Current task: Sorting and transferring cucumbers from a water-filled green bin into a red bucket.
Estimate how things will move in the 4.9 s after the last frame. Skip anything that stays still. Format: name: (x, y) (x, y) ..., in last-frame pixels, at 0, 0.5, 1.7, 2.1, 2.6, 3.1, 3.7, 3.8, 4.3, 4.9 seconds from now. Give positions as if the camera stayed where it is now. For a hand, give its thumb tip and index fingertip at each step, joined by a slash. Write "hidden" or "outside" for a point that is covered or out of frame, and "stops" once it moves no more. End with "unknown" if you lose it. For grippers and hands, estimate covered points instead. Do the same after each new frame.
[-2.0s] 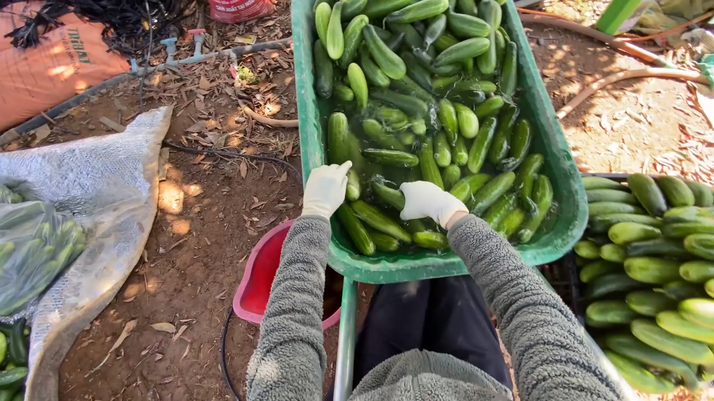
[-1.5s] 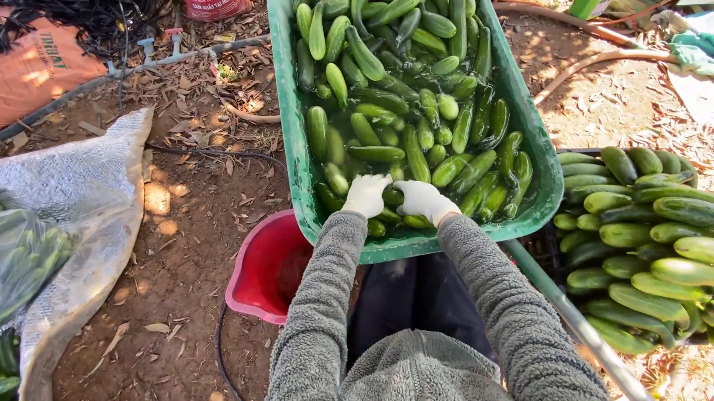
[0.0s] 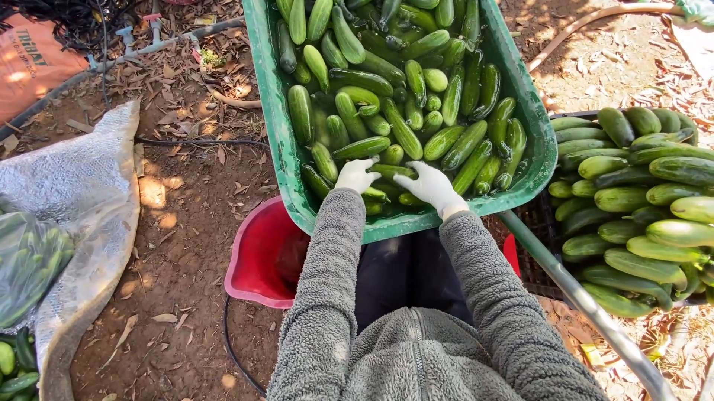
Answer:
green cucumber: (392, 172) (390, 172) (235, 168) (296, 268) hidden hidden hidden hidden hidden hidden
curved light green cucumber: (363, 97) (363, 97) (363, 97) (363, 97) (363, 97) (345, 104) (355, 125) (361, 128) (376, 196) (378, 191)
left hand: (377, 174)/(378, 159) (373, 168)/(378, 156) (214, 197)/(207, 174) (277, 265)/(282, 261) (293, 259)/(294, 255) (254, 230)/(246, 217) (335, 175)/(332, 156) (344, 167)/(344, 151) (378, 182)/(368, 164) (384, 198)/(369, 179)
right hand: (395, 177)/(407, 166) (403, 163)/(408, 162) (402, 165)/(405, 152) (402, 166)/(403, 153) (399, 167)/(401, 153) (359, 135)/(357, 115) (373, 131)/(376, 123) (382, 129)/(381, 124) (395, 186)/(393, 179) (395, 184)/(396, 176)

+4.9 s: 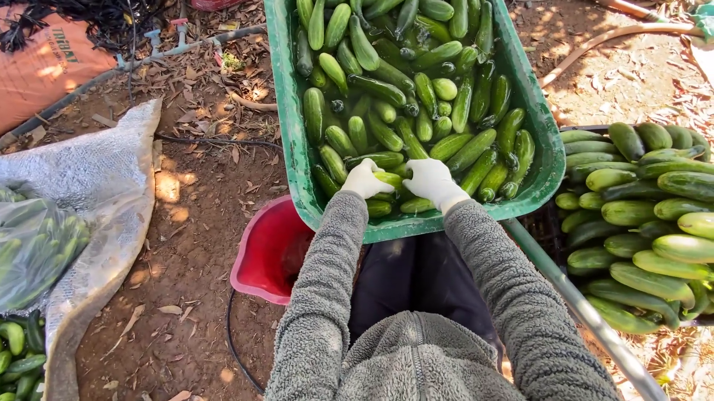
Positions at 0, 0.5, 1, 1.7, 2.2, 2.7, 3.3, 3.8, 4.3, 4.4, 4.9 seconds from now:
curved light green cucumber: (388, 180) (411, 184) (405, 177) (403, 176) (404, 178) (407, 178) (383, 158) (255, 187) (307, 251) (313, 256) (317, 268)
left hand: (394, 193)/(379, 174) (406, 195)/(407, 174) (402, 193)/(404, 165) (406, 189)/(405, 162) (406, 195)/(403, 164) (409, 196)/(401, 167) (387, 180)/(375, 152) (264, 201)/(246, 183) (313, 260)/(301, 247) (314, 269)/(307, 260) (318, 275)/(315, 261)
right hand: (405, 181)/(407, 173) (413, 181)/(416, 178) (416, 172)/(421, 170) (412, 182)/(415, 172) (418, 174)/(418, 171) (419, 189)/(418, 183) (430, 170)/(431, 160) (427, 177)/(425, 168) (423, 176)/(420, 166) stops

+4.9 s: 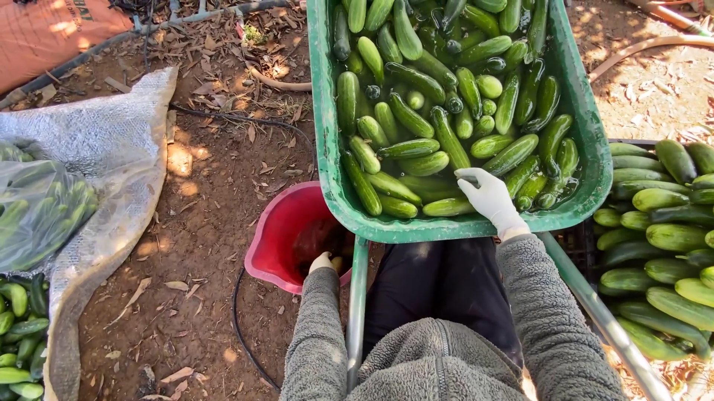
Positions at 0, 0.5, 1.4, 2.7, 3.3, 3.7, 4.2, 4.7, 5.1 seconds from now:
plump green cucumber: (425, 164) hidden hidden (426, 182) (426, 185) (425, 184) (425, 184) stops
left hand: (336, 270)/(332, 255) (315, 214)/(305, 199) (356, 169)/(351, 142) (408, 171)/(410, 165) (419, 177)/(412, 173) (412, 172)/(411, 170) (409, 179)/(411, 171) (412, 183)/(408, 166) (412, 173)/(413, 171)
right hand: (460, 182)/(457, 171) (404, 168)/(401, 161) (424, 167)/(421, 165) (439, 173)/(447, 178) (429, 183)/(439, 181) (430, 180)/(440, 180) (428, 187)/(438, 176) (430, 183)/(436, 164) (430, 186)/(436, 169)

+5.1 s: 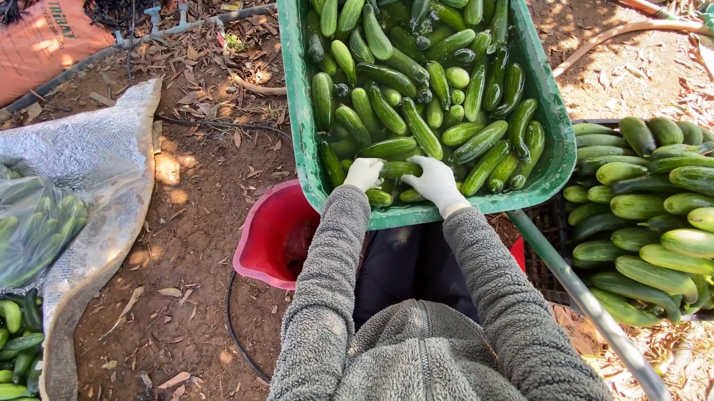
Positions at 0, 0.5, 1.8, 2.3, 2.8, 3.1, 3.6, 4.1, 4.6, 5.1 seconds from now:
plump green cucumber: (399, 169) (382, 149) hidden hidden hidden hidden hidden hidden hidden hidden
dark green cucumber: hidden hidden hidden hidden hidden hidden (409, 156) (402, 172) (411, 176) (415, 174)
left hand: (385, 165)/(387, 164) (368, 157)/(362, 147) (322, 251)/(320, 248) (281, 207)/(270, 193) (337, 180)/(330, 154) (374, 179)/(371, 152) (421, 168)/(402, 151) (399, 165)/(389, 159) (395, 184)/(396, 167) (397, 169)/(397, 168)
right hand: (402, 176)/(408, 159) (401, 166)/(410, 144) (414, 164)/(411, 155) (406, 176)/(412, 165) (402, 186)/(401, 178) (408, 175)/(403, 174) (405, 152)/(401, 143) (408, 185)/(420, 171) (419, 182)/(428, 165) (421, 177)/(430, 166)

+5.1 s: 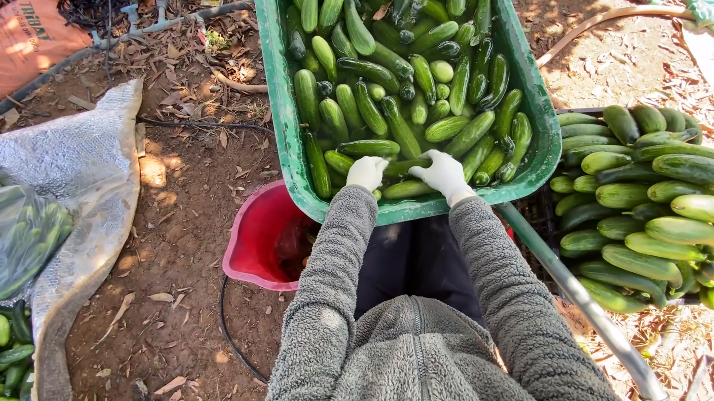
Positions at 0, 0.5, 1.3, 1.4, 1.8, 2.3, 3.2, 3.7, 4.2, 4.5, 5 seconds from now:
dark green cucumber: (405, 167) (406, 170) (285, 140) (234, 164) (281, 232) (293, 239) hidden hidden hidden hidden hidden
short light green cucumber: (446, 128) (446, 128) (446, 128) (446, 128) (446, 128) (446, 128) (455, 105) (382, 151) hidden hidden hidden
left hand: (387, 163)/(387, 161) (395, 180)/(394, 171) (263, 164)/(260, 148) (220, 185)/(213, 174) (272, 241)/(269, 235) (289, 253)/(282, 243) (256, 226)/(241, 219) (275, 178)/(256, 159) (369, 173)/(371, 151) (390, 163)/(400, 148) (388, 169)/(386, 164)
right hand: (411, 170)/(420, 158) (424, 150)/(426, 151) (426, 147)/(424, 145) (427, 146)/(424, 145) (426, 146)/(425, 144) (427, 152)/(429, 141) (441, 116)/(454, 96) (383, 167)/(386, 144) (433, 159)/(431, 163) (431, 162)/(445, 161) (420, 127)/(427, 106)

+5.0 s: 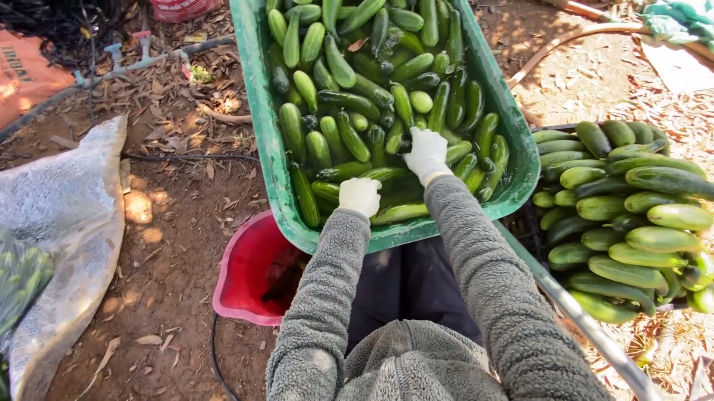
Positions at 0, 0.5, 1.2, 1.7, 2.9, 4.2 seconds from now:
slender green cucumber: hidden hidden (390, 167) (361, 167) (367, 169) (378, 165)
left hand: (378, 195)/(376, 190) (382, 186)/(379, 172) (387, 194)/(376, 163) (362, 185)/(345, 166) (364, 193)/(352, 167) (366, 184)/(367, 162)
right hand: (407, 153)/(411, 132) (425, 131)/(431, 115) (398, 140)/(400, 146) (404, 178)/(422, 163) (428, 171)/(424, 159) (416, 141)/(421, 138)

